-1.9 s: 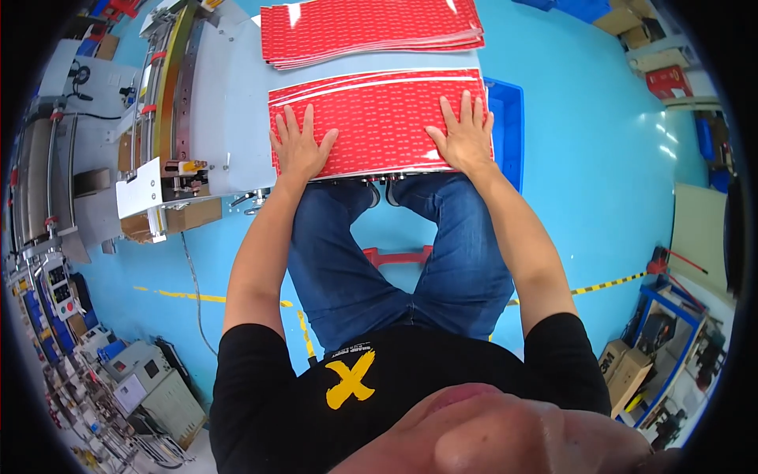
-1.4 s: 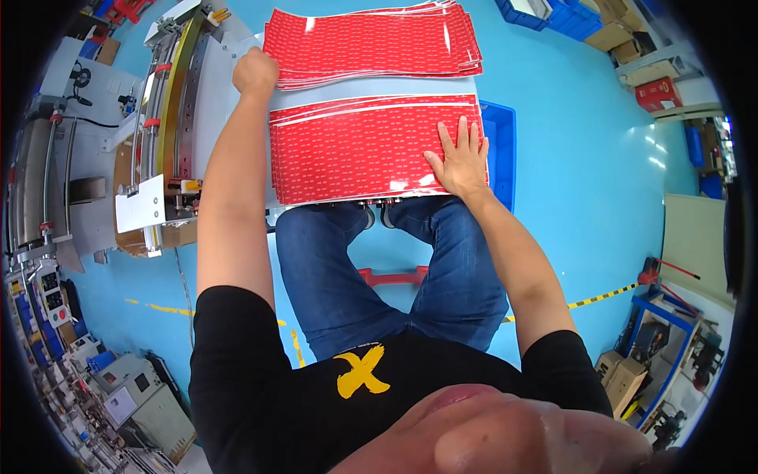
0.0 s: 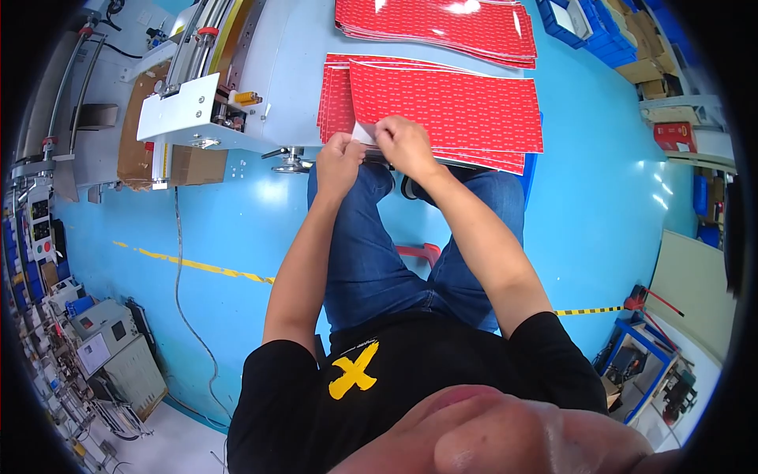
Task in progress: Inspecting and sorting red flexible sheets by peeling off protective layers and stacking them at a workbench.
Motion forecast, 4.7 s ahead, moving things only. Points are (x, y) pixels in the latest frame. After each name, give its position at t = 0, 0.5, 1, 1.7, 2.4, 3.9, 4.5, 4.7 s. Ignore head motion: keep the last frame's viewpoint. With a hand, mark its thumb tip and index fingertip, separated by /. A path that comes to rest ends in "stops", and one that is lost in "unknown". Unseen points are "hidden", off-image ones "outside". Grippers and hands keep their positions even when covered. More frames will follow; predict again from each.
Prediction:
red printed adhesive sheet: (448, 111) (435, 112) (426, 113) (449, 113) (471, 112) (439, 113) (448, 109) (434, 107)
left hand: (355, 139)/(358, 141) (355, 137)/(351, 140) (424, 139)/(419, 120) (415, 127)/(411, 96) (485, 143)/(489, 132) (491, 150)/(496, 140) (392, 82)/(399, 85) (314, 81)/(327, 77)
right hand: (386, 127)/(386, 128) (505, 116)/(499, 110) (438, 101)/(440, 95) (485, 153)/(490, 154) (490, 145)/(484, 146) (497, 148)/(493, 145) (506, 153)/(500, 153) (508, 154)/(502, 154)

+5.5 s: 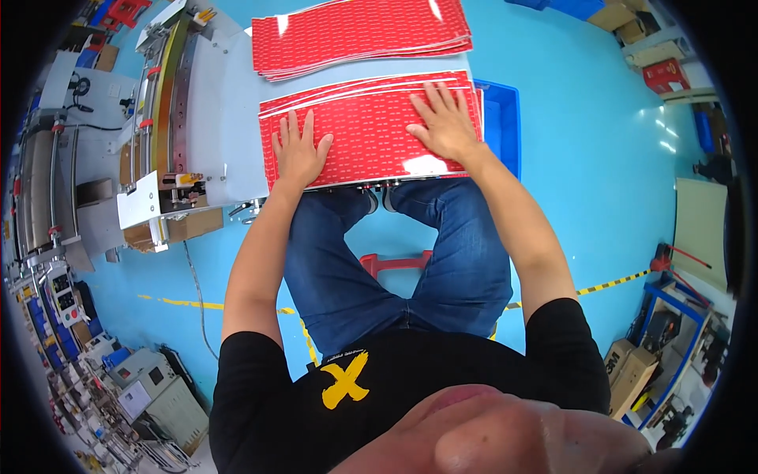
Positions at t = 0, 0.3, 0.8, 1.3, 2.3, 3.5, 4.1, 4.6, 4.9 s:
red printed adhesive sheet: (358, 30) (358, 30) (347, 29) (390, 133) (370, 137) (378, 136) (360, 143) stops
left hand: (330, 138)/(309, 112) (301, 104)/(268, 93) (249, 48)/(243, 54) (302, 175)/(302, 171) (289, 179)/(296, 176) (294, 178)/(299, 182) (338, 146)/(299, 126) (247, 93)/(198, 34) unknown
right hand: (412, 127)/(417, 94) (417, 121)/(431, 87) (421, 120)/(433, 89) (351, 176)/(346, 161) (302, 182)/(299, 173) (415, 108)/(405, 109) (407, 156)/(417, 125) (410, 158)/(416, 123) (453, 195)/(461, 173)

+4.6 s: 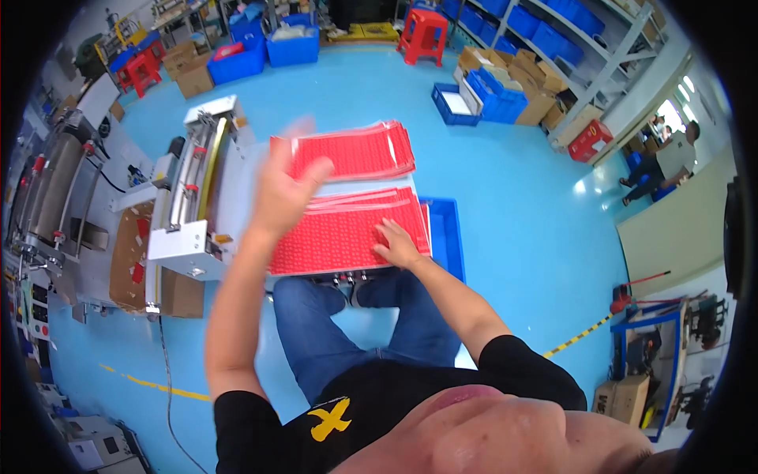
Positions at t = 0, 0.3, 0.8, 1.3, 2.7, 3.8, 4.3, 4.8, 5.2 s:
right hand: (375, 251)/(378, 227) (408, 274)/(412, 258) (425, 292)/(429, 282) (427, 300)/(430, 290) (431, 275)/(432, 271) (424, 285)/(425, 282) (430, 286)/(431, 284) (425, 276)/(428, 272) (412, 248)/(411, 245)

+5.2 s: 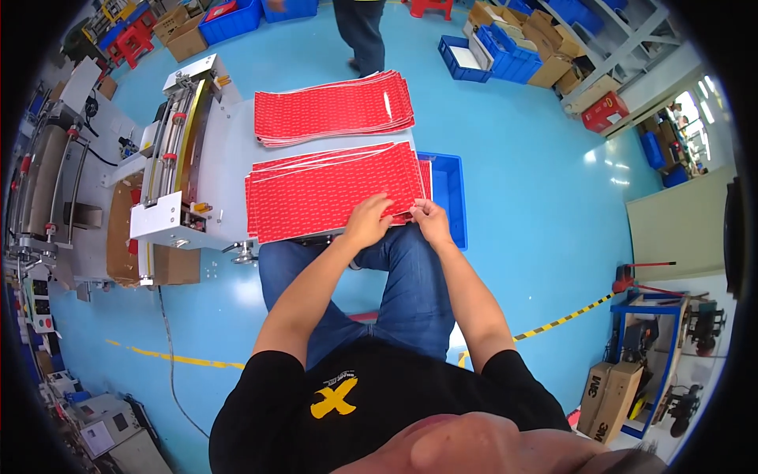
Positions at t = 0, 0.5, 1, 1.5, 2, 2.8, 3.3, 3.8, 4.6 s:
left hand: (388, 216)/(388, 202) (393, 215)/(393, 200) (399, 212)/(399, 202) (402, 214)/(400, 204) (401, 209)/(400, 207) (262, 199)/(270, 192) (385, 211)/(377, 190) (328, 201)/(312, 177) (250, 146)/(251, 151)
right hand: (410, 210)/(409, 206) (410, 208)/(407, 206) (408, 211)/(405, 210) (410, 211)/(406, 212) (411, 211)/(409, 214) (419, 210)/(417, 214) (429, 209)/(426, 206) (365, 188)/(373, 164) (368, 191)/(376, 171)

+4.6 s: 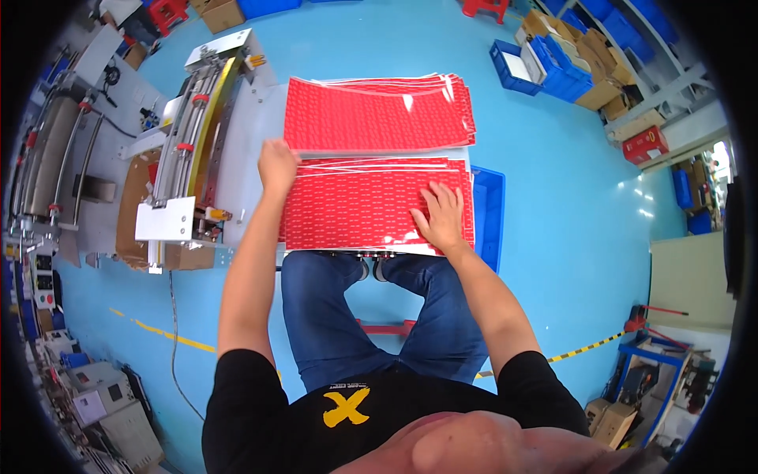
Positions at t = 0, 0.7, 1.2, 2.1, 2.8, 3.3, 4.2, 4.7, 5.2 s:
red printed adhesive sheet: (373, 120) (390, 209) (389, 207) (386, 219) (381, 219) (376, 214) stops
left hand: (283, 141)/(283, 146) (312, 242)/(312, 233) (314, 241)/(319, 238) (294, 241)/(292, 247) (381, 243)/(369, 217) (345, 220)/(313, 197) (439, 239)/(446, 218) (450, 244)/(456, 228) (457, 243)/(458, 236)
right hand: (412, 211)/(424, 189) (325, 244)/(323, 234) (321, 243)/(323, 239) (449, 191)/(447, 191) (373, 234)/(366, 211) (387, 219)/(385, 206) (459, 243)/(457, 243) stops

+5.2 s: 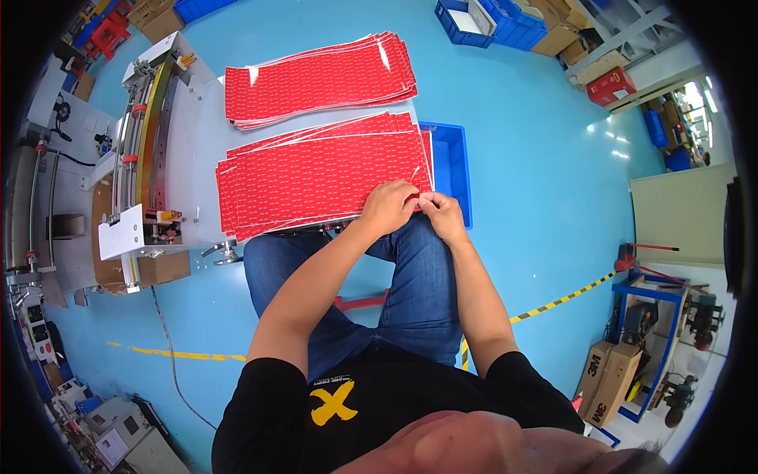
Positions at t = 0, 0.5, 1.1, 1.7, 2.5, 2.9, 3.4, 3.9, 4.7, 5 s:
red printed adhesive sheet: (319, 82) (319, 82) (319, 82) (319, 82) (319, 82) (319, 82) (300, 82) (342, 169) stops
left hand: (415, 199)/(415, 191) (331, 162)/(338, 166) (331, 174)/(346, 169) (288, 191)/(266, 165) (231, 107)/(221, 110) (239, 103)/(224, 101) (218, 91)/(215, 93) (275, 220)/(276, 219) (277, 226)/(281, 224) (271, 232)/(271, 236)
right hand: (421, 201)/(418, 199) (429, 197)/(425, 200) (430, 198)/(427, 200) (368, 177)/(374, 149) (374, 172)/(393, 142) (375, 171)/(392, 143) (376, 169)/(392, 140) (322, 221)/(320, 209) (283, 230)/(280, 221) (312, 194)/(311, 196)

